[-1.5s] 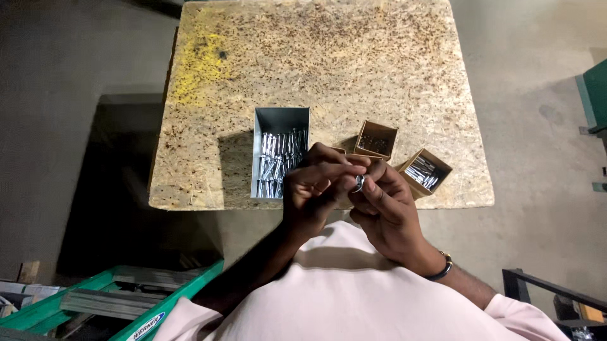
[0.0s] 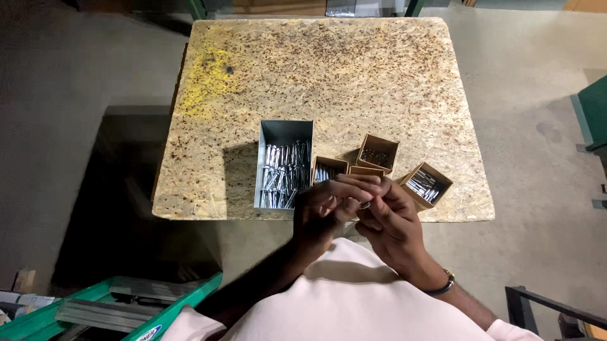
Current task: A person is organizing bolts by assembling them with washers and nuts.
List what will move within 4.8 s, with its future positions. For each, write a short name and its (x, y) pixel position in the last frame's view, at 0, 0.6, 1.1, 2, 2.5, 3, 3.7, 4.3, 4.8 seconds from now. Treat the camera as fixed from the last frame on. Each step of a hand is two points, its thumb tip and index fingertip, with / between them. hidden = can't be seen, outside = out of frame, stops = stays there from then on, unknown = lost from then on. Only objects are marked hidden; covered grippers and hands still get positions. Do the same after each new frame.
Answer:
silver bolt assembly with washer and nut: (365, 204) (374, 208) (357, 207) (368, 213) (357, 202) (335, 191) (307, 177) (320, 178) hidden
left hand: (365, 202)/(374, 195) (340, 175)/(339, 164) (357, 199)/(352, 207) (361, 202)/(360, 208) (351, 183)/(357, 208) (331, 172)/(332, 191) (309, 151)/(306, 182) (317, 163)/(311, 167) (288, 150)/(283, 145)
right hand: (375, 196)/(376, 198) (385, 206)/(384, 207) (363, 212)/(363, 205) (369, 205)/(371, 211) (374, 214)/(372, 211) (348, 199)/(349, 198) (316, 181)/(311, 178) (320, 185)/(318, 166) (417, 188)/(414, 187)

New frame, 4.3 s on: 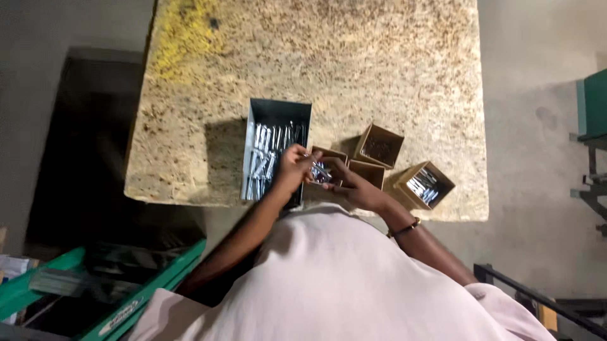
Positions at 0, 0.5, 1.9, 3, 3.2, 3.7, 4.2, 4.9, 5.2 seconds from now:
silver metal sleeve: hidden hidden (433, 177) (415, 180) (414, 180) (423, 180) (446, 186) (461, 205) (449, 203)
silver threaded bolt: hidden hidden hidden (411, 189) (410, 188) (415, 189) (441, 194) (455, 211) (444, 208)
left hand: (316, 151)/(309, 153) (283, 126)/(277, 119) (325, 176)/(327, 176) (419, 193)/(424, 189) (422, 191)/(427, 186) (402, 165)/(397, 132) (374, 153)/(373, 153) (385, 145)/(388, 144) (373, 182)/(361, 182)
right hand: (321, 183)/(319, 161) (419, 184)/(416, 183) (446, 174)/(433, 175) (433, 170)/(418, 168) (431, 172)/(417, 170) (440, 168)/(422, 168) (455, 182)/(437, 178) (472, 200)/(453, 194) (460, 198)/(443, 192)

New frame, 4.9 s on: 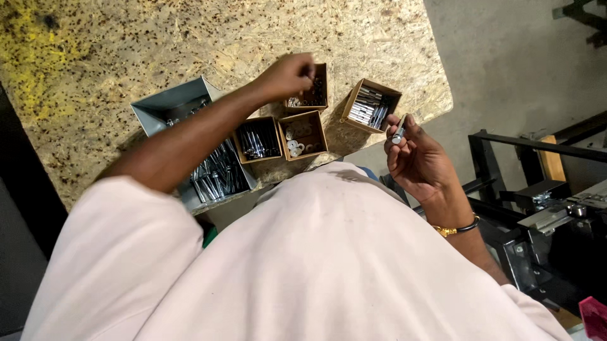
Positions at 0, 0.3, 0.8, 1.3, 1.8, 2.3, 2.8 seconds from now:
silver metal sleeve: (400, 129) (389, 129) (366, 120) (382, 139) (356, 155) (339, 158) hidden
silver threaded bolt: (396, 138) (386, 137) (370, 125) (376, 133) (345, 148) (329, 152) hidden
flat round washer: hidden hidden hidden hidden (341, 145) (323, 149) (321, 162)
small silver hex nut: hidden hidden hidden hidden (279, 175) (262, 175) hidden
left hand: (307, 84)/(309, 83) (311, 134)/(298, 139) (308, 135)/(306, 139) (347, 131)/(346, 123) (324, 180)/(310, 162) (304, 180)/(279, 148) (310, 186)/(316, 135)
right hand: (409, 119)/(390, 118) (399, 119)/(381, 118) (376, 119)/(351, 113) (386, 131)/(374, 124) (355, 146)/(328, 126) (340, 148)/(323, 139) (325, 158)/(319, 133)

